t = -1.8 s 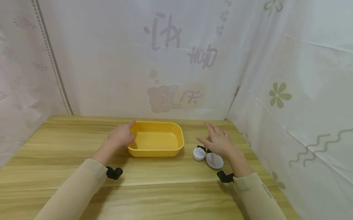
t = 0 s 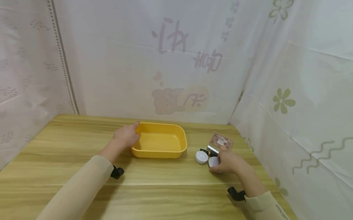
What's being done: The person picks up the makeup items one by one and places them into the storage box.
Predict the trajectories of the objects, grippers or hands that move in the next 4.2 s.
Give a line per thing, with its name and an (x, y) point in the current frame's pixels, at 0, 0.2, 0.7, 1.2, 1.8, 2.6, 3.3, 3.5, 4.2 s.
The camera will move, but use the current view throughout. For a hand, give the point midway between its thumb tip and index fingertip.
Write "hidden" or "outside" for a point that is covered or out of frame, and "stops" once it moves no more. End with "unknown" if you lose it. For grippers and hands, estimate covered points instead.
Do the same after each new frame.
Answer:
flat round silver compact: (216, 163) (216, 164) (214, 152) (200, 136) (184, 128) (169, 134) (168, 136) (168, 137) (167, 140)
right hand: (221, 167) (221, 167) (219, 154) (205, 136) (188, 128) (173, 134) (173, 137) (172, 138) (171, 141)

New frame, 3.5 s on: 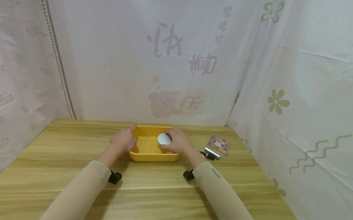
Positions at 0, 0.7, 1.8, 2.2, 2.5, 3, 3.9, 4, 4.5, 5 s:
right hand: (169, 140) (168, 143) (168, 141) (171, 136) (179, 133) (191, 136) (201, 159) (202, 160) (201, 160) (201, 157)

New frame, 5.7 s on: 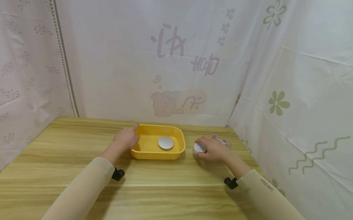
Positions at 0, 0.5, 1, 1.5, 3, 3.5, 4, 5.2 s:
small white round jar: (200, 149) (201, 139) (197, 130) (186, 127) (156, 137) (152, 140) stops
right hand: (201, 148) (203, 137) (199, 130) (188, 127) (159, 137) (154, 141) (154, 142) (177, 132)

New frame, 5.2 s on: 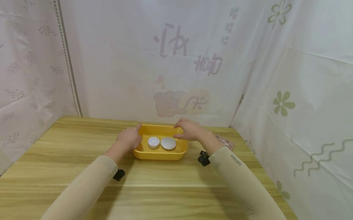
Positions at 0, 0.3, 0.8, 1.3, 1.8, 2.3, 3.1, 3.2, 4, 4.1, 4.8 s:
silver lipstick tube: (215, 153) (215, 153) (215, 153) (215, 153) (214, 152) (214, 151) (213, 143) (211, 142) (194, 133) (192, 130) (174, 132)
right hand: (180, 132) (192, 125) (211, 131) (217, 146) (220, 151) (219, 151) (217, 142) (216, 140) (198, 131) (195, 130) (179, 132)

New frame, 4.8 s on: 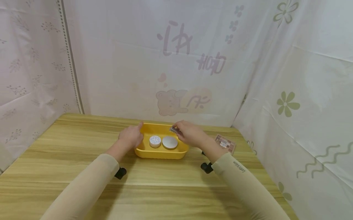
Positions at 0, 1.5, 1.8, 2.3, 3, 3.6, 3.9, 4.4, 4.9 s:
silver lipstick tube: (176, 131) (168, 145) (168, 148) hidden hidden hidden hidden hidden hidden
right hand: (181, 131) (172, 145) (173, 147) (174, 145) (179, 140) (188, 134) (191, 134) (198, 135) (205, 142)

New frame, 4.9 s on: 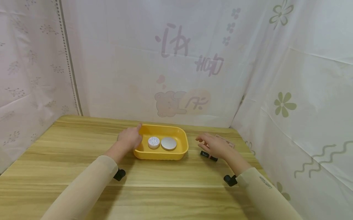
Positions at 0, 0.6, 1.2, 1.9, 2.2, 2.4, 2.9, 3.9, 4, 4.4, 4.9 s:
black lipstick tube: (208, 156) (208, 156) (208, 155) (208, 154) (206, 152) (205, 149) (201, 142) (187, 138) (185, 138) (175, 138) (162, 144)
right hand: (203, 143) (210, 150) (212, 154) (212, 155) (209, 152) (209, 150) (205, 143) (191, 139) (189, 139) (180, 140) (167, 145)

